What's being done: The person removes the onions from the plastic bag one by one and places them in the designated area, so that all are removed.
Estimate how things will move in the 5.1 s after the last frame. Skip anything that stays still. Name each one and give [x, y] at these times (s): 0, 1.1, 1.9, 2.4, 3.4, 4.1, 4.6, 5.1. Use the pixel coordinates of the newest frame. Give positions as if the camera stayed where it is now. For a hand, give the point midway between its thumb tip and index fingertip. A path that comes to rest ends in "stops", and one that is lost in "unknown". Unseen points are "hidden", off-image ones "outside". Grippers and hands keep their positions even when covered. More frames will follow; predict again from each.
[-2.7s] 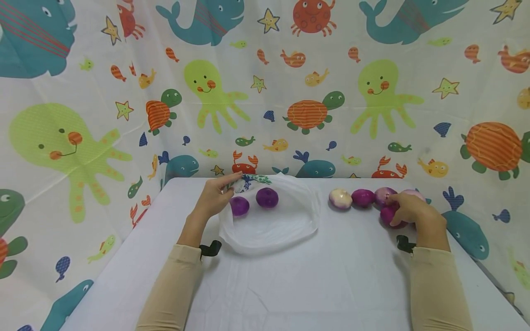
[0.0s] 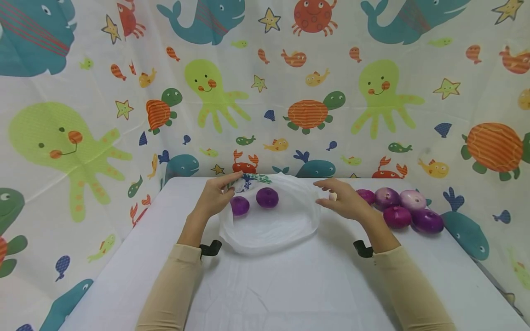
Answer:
purple onion: [267, 198] [267, 198] [267, 198] [267, 198] [267, 198] [267, 203] [266, 208] [266, 210]
right hand: [311, 194] [281, 210] [269, 207] [265, 202] [261, 202] [258, 207] [257, 212] [257, 213]

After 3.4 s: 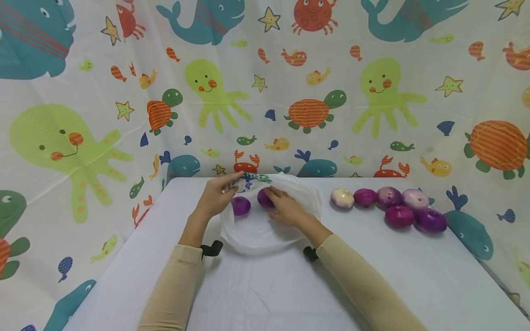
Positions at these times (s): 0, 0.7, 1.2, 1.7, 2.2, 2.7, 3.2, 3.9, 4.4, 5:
purple onion: [267, 198] [268, 203] [267, 209] [267, 210] [267, 212] [269, 214] [279, 205] [288, 196] [298, 192] [310, 187]
right hand: [262, 202] [260, 207] [259, 212] [258, 213] [257, 215] [260, 218] [268, 209] [278, 199] [288, 194] [301, 188]

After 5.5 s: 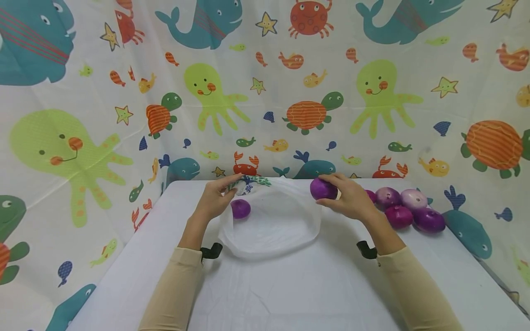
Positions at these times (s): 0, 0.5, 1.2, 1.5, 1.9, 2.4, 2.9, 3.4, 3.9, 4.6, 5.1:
purple onion: [323, 188] [339, 189] [353, 192] [359, 201] [366, 208] [370, 212] [370, 215] stops
right hand: [314, 190] [329, 190] [345, 194] [352, 203] [358, 210] [360, 214] [362, 218] [362, 217] [347, 200] [316, 196] [283, 206]

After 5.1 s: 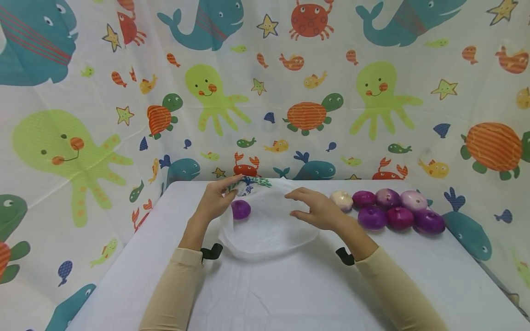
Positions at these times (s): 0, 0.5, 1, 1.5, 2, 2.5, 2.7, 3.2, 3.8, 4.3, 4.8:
purple onion: [241, 210] [241, 210] [241, 210] [241, 210] [241, 210] [241, 212] [243, 216] [245, 221] [258, 214] [272, 215] [277, 214]
right hand: [283, 207] [260, 213] [248, 215] [238, 214] [232, 214] [233, 217] [233, 219] [236, 225] [248, 218] [262, 222] [266, 219]

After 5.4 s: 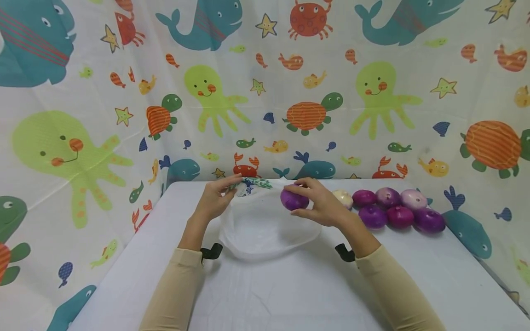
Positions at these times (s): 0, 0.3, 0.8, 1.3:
purple onion: [295, 198] [302, 194] [311, 190] [327, 190]
right hand: [284, 202] [291, 197] [301, 193] [317, 194]

